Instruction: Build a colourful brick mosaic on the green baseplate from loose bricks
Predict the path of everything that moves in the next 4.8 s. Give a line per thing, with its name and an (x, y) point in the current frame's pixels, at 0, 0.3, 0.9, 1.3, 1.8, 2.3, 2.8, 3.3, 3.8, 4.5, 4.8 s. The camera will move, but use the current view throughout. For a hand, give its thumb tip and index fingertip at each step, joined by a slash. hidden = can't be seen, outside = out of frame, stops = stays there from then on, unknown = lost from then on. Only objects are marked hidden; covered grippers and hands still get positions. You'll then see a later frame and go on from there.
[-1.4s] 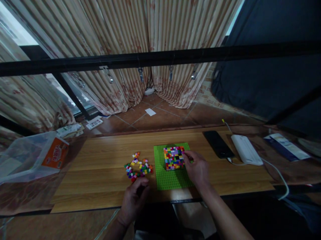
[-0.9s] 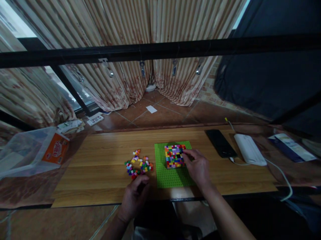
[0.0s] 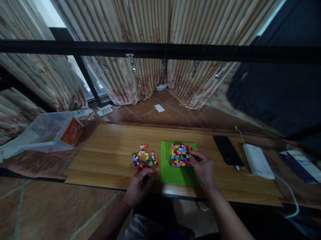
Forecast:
small red brick: (157, 160) (157, 160) (157, 160) (155, 161) (154, 161) (199, 158) (198, 155) (197, 154) (192, 149) hidden hidden
right hand: (190, 155)/(189, 153) (196, 158)/(194, 155) (161, 163)/(154, 159) (157, 161)/(154, 162) (157, 162)/(152, 160) (201, 157)/(200, 155) (201, 155)/(198, 154) (198, 154)/(198, 152) (193, 152)/(191, 149) (191, 152)/(191, 150) (189, 152)/(190, 151)

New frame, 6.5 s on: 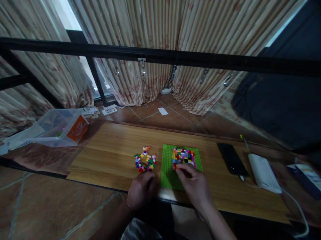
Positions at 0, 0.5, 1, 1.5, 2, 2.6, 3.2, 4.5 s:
small orange brick: (178, 167) (197, 160) (195, 155) hidden hidden hidden hidden hidden
left hand: (153, 181)/(155, 182) (153, 180)/(155, 178) (153, 179)/(155, 179) (153, 179)/(155, 179) (153, 180)/(155, 180) (154, 183)/(156, 183) (154, 186)/(157, 183) (137, 155)/(140, 147)
right hand: (178, 169)/(175, 168) (197, 161)/(197, 159) (195, 158)/(195, 154) (194, 159)/(194, 155) (193, 159)/(193, 157) (125, 219)/(121, 215) outside (139, 169)/(138, 169)

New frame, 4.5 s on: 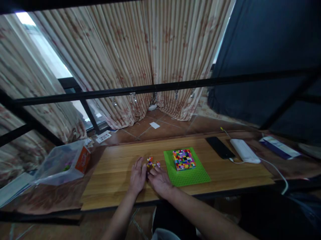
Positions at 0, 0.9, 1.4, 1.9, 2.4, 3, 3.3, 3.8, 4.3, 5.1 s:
small pale pink brick: hidden hidden (159, 165) (162, 164) (171, 179) (188, 175) (193, 166) (189, 156) (189, 155) hidden
small orange brick: hidden hidden hidden hidden (168, 180) (186, 178) (183, 175) (178, 177) (177, 174) hidden
left hand: (145, 165)/(145, 159) (149, 164)/(151, 159) (153, 161)/(155, 156) (153, 163)/(154, 156) (171, 180)/(171, 181) (189, 178)/(186, 179) (184, 177)/(184, 176) (179, 179)/(180, 178) (177, 176)/(178, 175) (188, 156)/(189, 155)
right hand: (149, 179)/(149, 179) (162, 170)/(157, 171) (160, 165)/(157, 167) (162, 165)/(160, 163) (171, 181)/(166, 176) (191, 177)/(185, 176) (197, 167)/(192, 167) (190, 155)/(190, 159) (190, 154)/(189, 158) (193, 152)/(191, 153)

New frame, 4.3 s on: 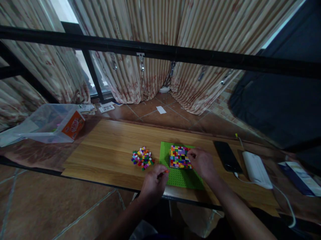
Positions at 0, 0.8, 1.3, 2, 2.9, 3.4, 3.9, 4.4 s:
small green brick: hidden hidden hidden hidden (150, 164) (150, 170) (165, 180) (190, 166)
left hand: (167, 174)/(169, 174) (187, 155)/(188, 154) (185, 156)/(183, 150) (182, 161)/(183, 151) (145, 169)/(144, 161) (146, 171)/(149, 163) (164, 182)/(166, 181) (175, 176)/(177, 173)
right hand: (190, 154)/(187, 157) (195, 154)/(191, 153) (189, 152)/(188, 150) (186, 153)/(187, 150) (153, 166)/(149, 163) (154, 173)/(149, 168) (166, 181)/(164, 178) (192, 168)/(188, 166)

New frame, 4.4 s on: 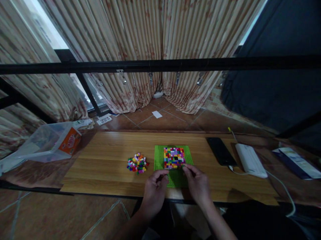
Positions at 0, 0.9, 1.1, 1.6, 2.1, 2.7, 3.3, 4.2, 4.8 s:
small green brick: (183, 166) (183, 157) hidden hidden hidden hidden hidden hidden hidden
small red brick: (148, 163) (148, 163) (148, 163) (148, 163) (148, 163) (148, 163) (148, 163) (164, 164) (179, 156)
left hand: (168, 177)/(170, 175) (162, 174)/(164, 173) (165, 168)/(168, 166) (180, 158)/(184, 156) (179, 158)/(180, 150) (169, 165)/(171, 156) (133, 175)/(135, 166) (132, 173)/(133, 164) (134, 171)/(134, 164)
right hand: (184, 168)/(181, 166) (183, 156)/(184, 159) (183, 156)/(184, 158) (189, 156)/(191, 159) unknown

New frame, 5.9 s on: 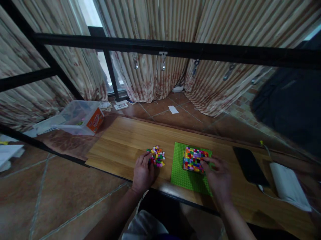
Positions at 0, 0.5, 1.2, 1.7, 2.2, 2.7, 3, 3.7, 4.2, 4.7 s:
small yellow brick: (162, 163) (163, 164) (185, 171) (204, 157) (198, 156) (197, 157) hidden hidden hidden hidden
small white brick: hidden hidden hidden hidden hidden hidden hidden (164, 159) (163, 158) (188, 161)
left hand: (151, 164)/(154, 155) (150, 165)/(155, 155) (156, 167)/(158, 159) (157, 167)/(159, 158) (157, 167)/(159, 159) (157, 167)/(159, 159) (157, 167)/(159, 159) (156, 170)/(159, 160) (154, 172)/(158, 158) (155, 168)/(158, 158)
right hand: (202, 161)/(202, 159) (165, 166)/(161, 165) (186, 171)/(185, 170) (205, 160)/(201, 159) (200, 158)/(196, 158) (199, 156)/(198, 159) (200, 158)/(197, 160) (174, 165)/(168, 164) (164, 157)/(162, 159) (192, 165)/(187, 160)

